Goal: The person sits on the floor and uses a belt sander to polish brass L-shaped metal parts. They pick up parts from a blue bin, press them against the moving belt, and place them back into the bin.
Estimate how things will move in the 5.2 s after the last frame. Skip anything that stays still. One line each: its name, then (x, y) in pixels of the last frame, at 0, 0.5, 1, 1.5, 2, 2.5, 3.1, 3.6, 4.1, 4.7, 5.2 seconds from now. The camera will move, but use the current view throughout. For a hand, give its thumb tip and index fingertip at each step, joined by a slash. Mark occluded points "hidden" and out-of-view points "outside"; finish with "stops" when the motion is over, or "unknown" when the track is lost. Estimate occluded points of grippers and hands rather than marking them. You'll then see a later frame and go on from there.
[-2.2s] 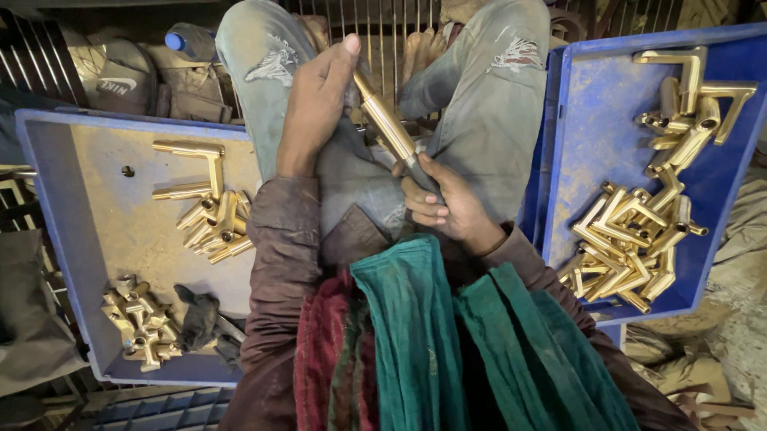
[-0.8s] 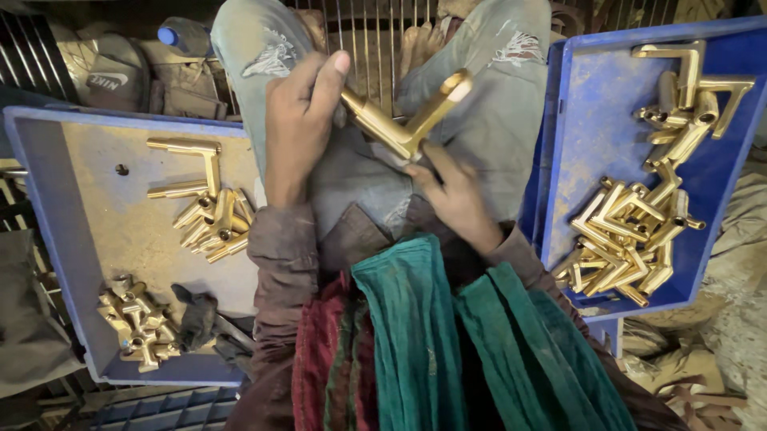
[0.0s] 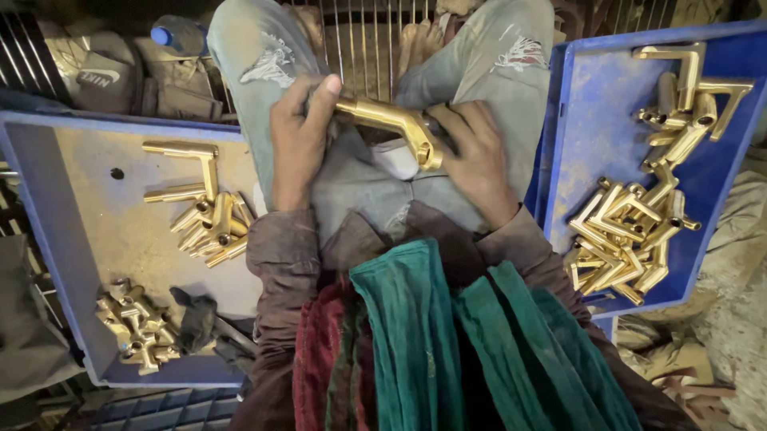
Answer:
brass L-shaped part: (403, 122) (399, 122) (399, 121) (397, 126) (397, 120) (409, 103) (365, 81) outside outside outside (358, 17)
dark-handled holding rod: (436, 128) (433, 128) (435, 128) (434, 139) (438, 137) (413, 126) (382, 112) (357, 40) (361, 34) (350, 37) (374, 59)
small dark grey rag: (330, 114) (328, 116) (327, 117) (326, 116) (324, 110) (328, 90) (336, 96) (316, 18) (323, 8) (308, 7) (323, 47)
left hand: (334, 84)/(340, 93) (332, 81)/(338, 90) (333, 82)/(339, 93) (330, 79)/(337, 97) (309, 71)/(331, 80) (308, 73)/(334, 64) (357, 98)/(355, 70) (330, 3)/outside outside outside (340, 47)/(339, 18)
right hand: (429, 140)/(435, 110) (429, 141)/(432, 111) (428, 139)/(433, 110) (422, 149)/(425, 118) (426, 144)/(426, 115) (418, 141)/(422, 115) (377, 125)/(367, 115) (348, 51)/(347, 57) (348, 44)/(346, 39) (345, 41)/(333, 40) (368, 75)/(367, 74)

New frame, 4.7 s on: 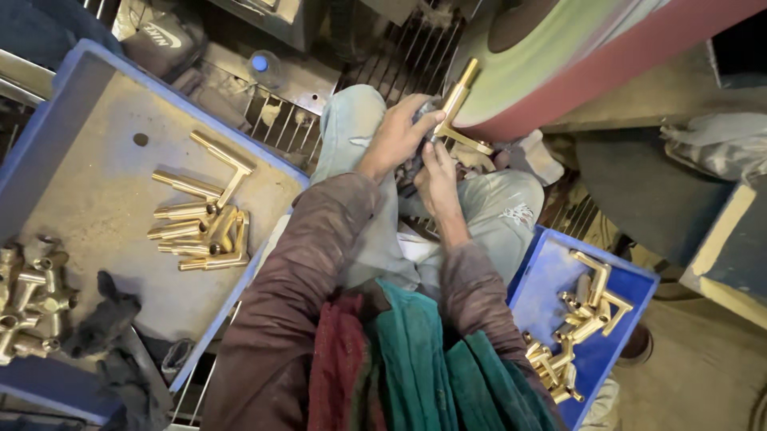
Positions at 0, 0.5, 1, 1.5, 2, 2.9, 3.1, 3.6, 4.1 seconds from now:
brass L-shaped part: (451, 113) (450, 136) (448, 143) (449, 124) (454, 115) (453, 181) (456, 188) (447, 186) (472, 195)
dark-handled holding rod: (431, 142) (440, 164) (437, 168) (435, 150) (438, 141) hidden hidden hidden hidden
small dark grey rag: (425, 114) (422, 141) (422, 144) (427, 123) (428, 116) (424, 173) (430, 178) (433, 157) (436, 148)
left hand: (441, 116)/(437, 101) (437, 148)/(440, 130) (437, 146)/(439, 129) (439, 122)/(438, 108) (442, 117)/(439, 108) (443, 187)/(444, 157) (449, 193)/(450, 163) (438, 175)/(434, 138) (459, 146)/(438, 137)
right hand: (428, 143)/(418, 138) (431, 171)/(428, 170) (431, 171)/(428, 171) (427, 152)/(419, 153) (436, 146)/(423, 146) (437, 198)/(440, 182) (449, 196)/(454, 180) (432, 205)/(441, 189) (461, 216)/(473, 193)

